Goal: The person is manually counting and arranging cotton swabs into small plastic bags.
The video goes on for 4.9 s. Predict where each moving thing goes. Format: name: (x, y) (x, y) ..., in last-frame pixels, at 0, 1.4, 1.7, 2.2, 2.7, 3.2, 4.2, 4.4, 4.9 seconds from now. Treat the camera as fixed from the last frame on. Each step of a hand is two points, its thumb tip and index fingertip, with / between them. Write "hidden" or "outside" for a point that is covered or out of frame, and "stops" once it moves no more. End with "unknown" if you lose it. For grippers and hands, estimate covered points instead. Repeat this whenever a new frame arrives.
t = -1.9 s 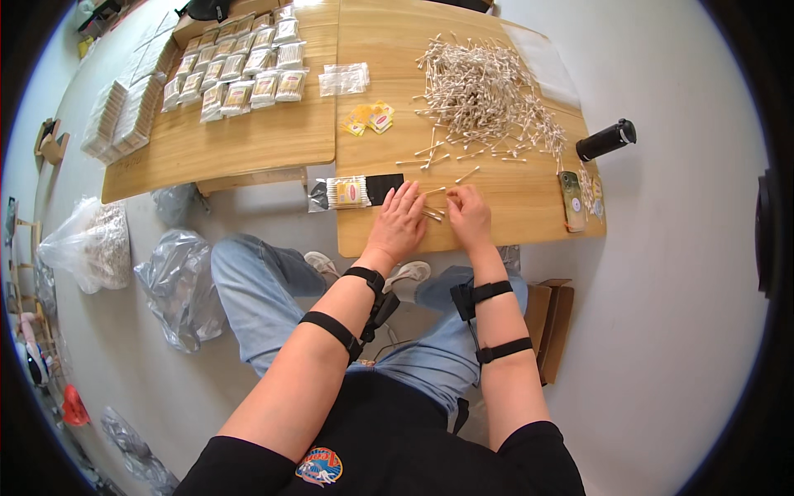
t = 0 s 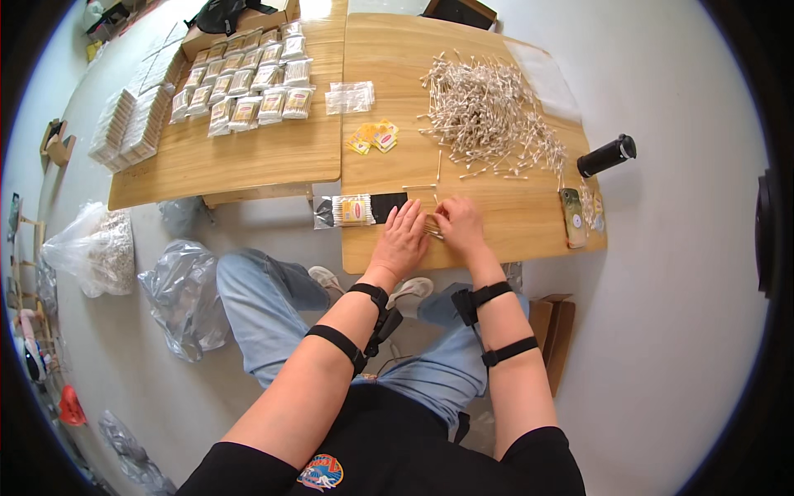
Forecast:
right hand: (437, 216)/(441, 215) (439, 213)/(440, 210) (440, 205)/(440, 199) (436, 212)/(441, 210) (442, 198)/(447, 197) (468, 181)/(470, 180) (474, 201)/(490, 180) (436, 203)/(456, 183) (458, 193)/(454, 184)

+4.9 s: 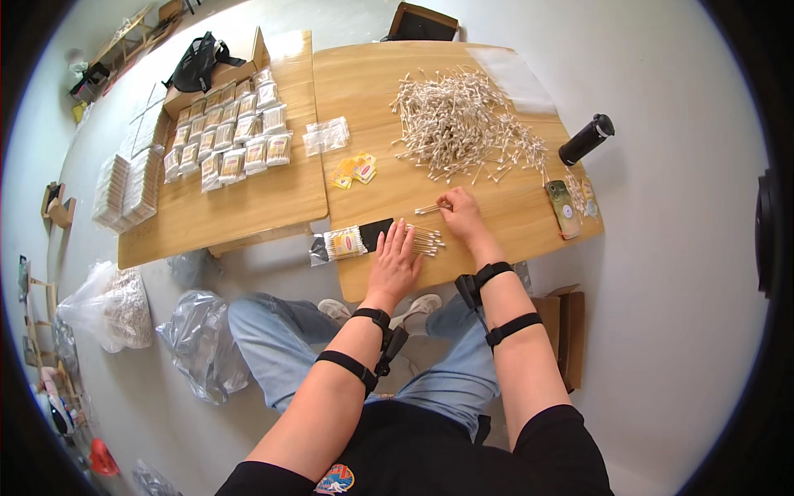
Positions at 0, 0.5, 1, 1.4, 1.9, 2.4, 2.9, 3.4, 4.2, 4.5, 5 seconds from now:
left hand: (420, 256)/(411, 227) (414, 246)/(404, 219) (416, 242)/(406, 215) (413, 241)/(399, 215) (421, 246)/(408, 219) (418, 243)/(405, 216) stops
right hand: (445, 208)/(440, 200) (444, 238)/(452, 218) (418, 250)/(438, 219) (417, 246)/(425, 213) (422, 246)/(426, 215) (420, 244)/(425, 215) (421, 247)/(423, 217) (440, 242)/(434, 244) (445, 241)/(438, 239) stops

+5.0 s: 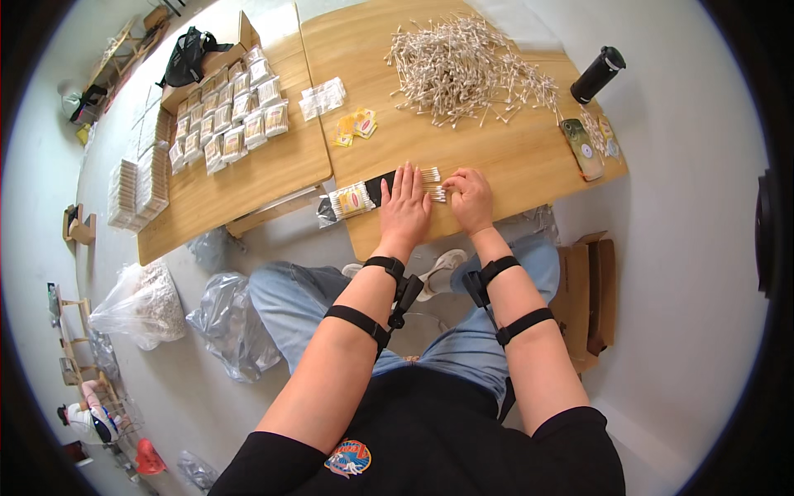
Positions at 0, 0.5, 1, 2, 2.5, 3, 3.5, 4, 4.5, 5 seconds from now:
small bunch of cotton swabs: (431, 185) (432, 185) (436, 184) (444, 192) (437, 182) (434, 180) (426, 183) (392, 187) (376, 192) (383, 190)
left hand: (428, 196)/(415, 169) (431, 197)/(418, 170) (434, 196)/(421, 169) (440, 196)/(428, 172) (434, 194)/(424, 169) (439, 196)/(424, 170) (334, 194)/(325, 190) (340, 188)/(340, 194) (340, 191)/(340, 195) (335, 189)/(342, 204)
right hand: (457, 190)/(448, 185) (458, 191)/(447, 183) (458, 189)/(448, 179) (472, 168)/(464, 159) (443, 195)/(446, 166) (441, 196)/(439, 166) (437, 194)/(439, 164) (406, 194)/(404, 165) (383, 204)/(379, 172) (385, 210)/(390, 169)

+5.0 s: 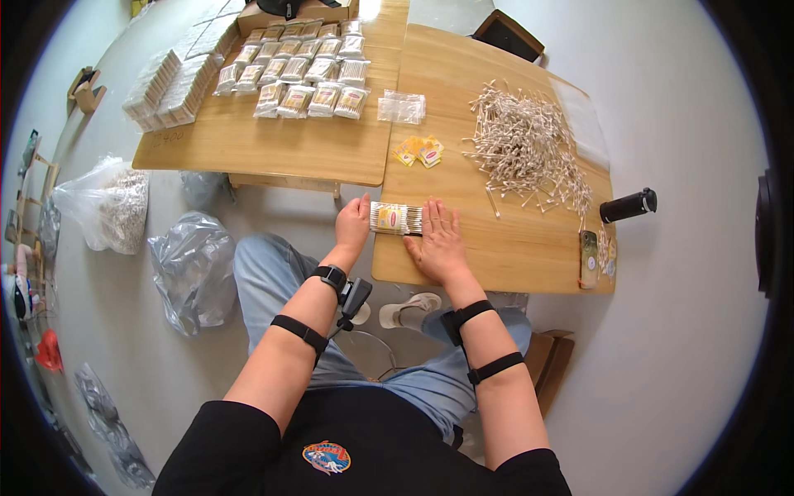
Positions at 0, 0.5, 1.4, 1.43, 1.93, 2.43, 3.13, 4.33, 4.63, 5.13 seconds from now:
clear plastic swab bag with yellow label: (388, 218) (390, 220) (392, 219) (391, 219) (392, 216) (398, 215) (389, 222) (337, 237) (384, 283) (409, 300)
left hand: (367, 195)/(364, 211) (368, 197)/(365, 211) (372, 205)/(370, 212) (372, 205)/(371, 214) (359, 207)/(356, 190) (387, 216)/(391, 193) (381, 224)/(392, 197) (318, 247)/(316, 217) (377, 285)/(381, 254) (401, 301)/(408, 270)
right hand: (407, 239)/(428, 204) (390, 241)/(414, 204) unknown

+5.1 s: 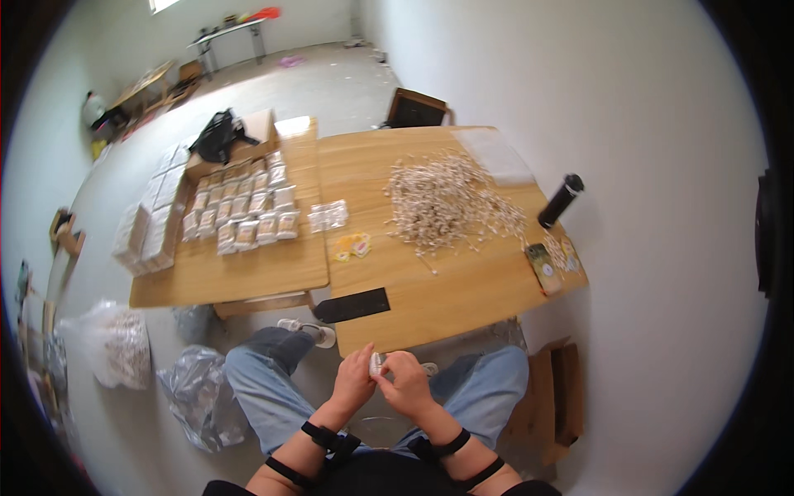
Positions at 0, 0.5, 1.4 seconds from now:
clear plastic swab bag with yellow label: (376, 366) (385, 381) (394, 388)
left hand: (377, 371)/(371, 344) (384, 379)/(380, 349) (399, 400)/(403, 394)
right hand: (375, 378)/(384, 371) (382, 387)/(391, 380) (401, 387)/(404, 382)

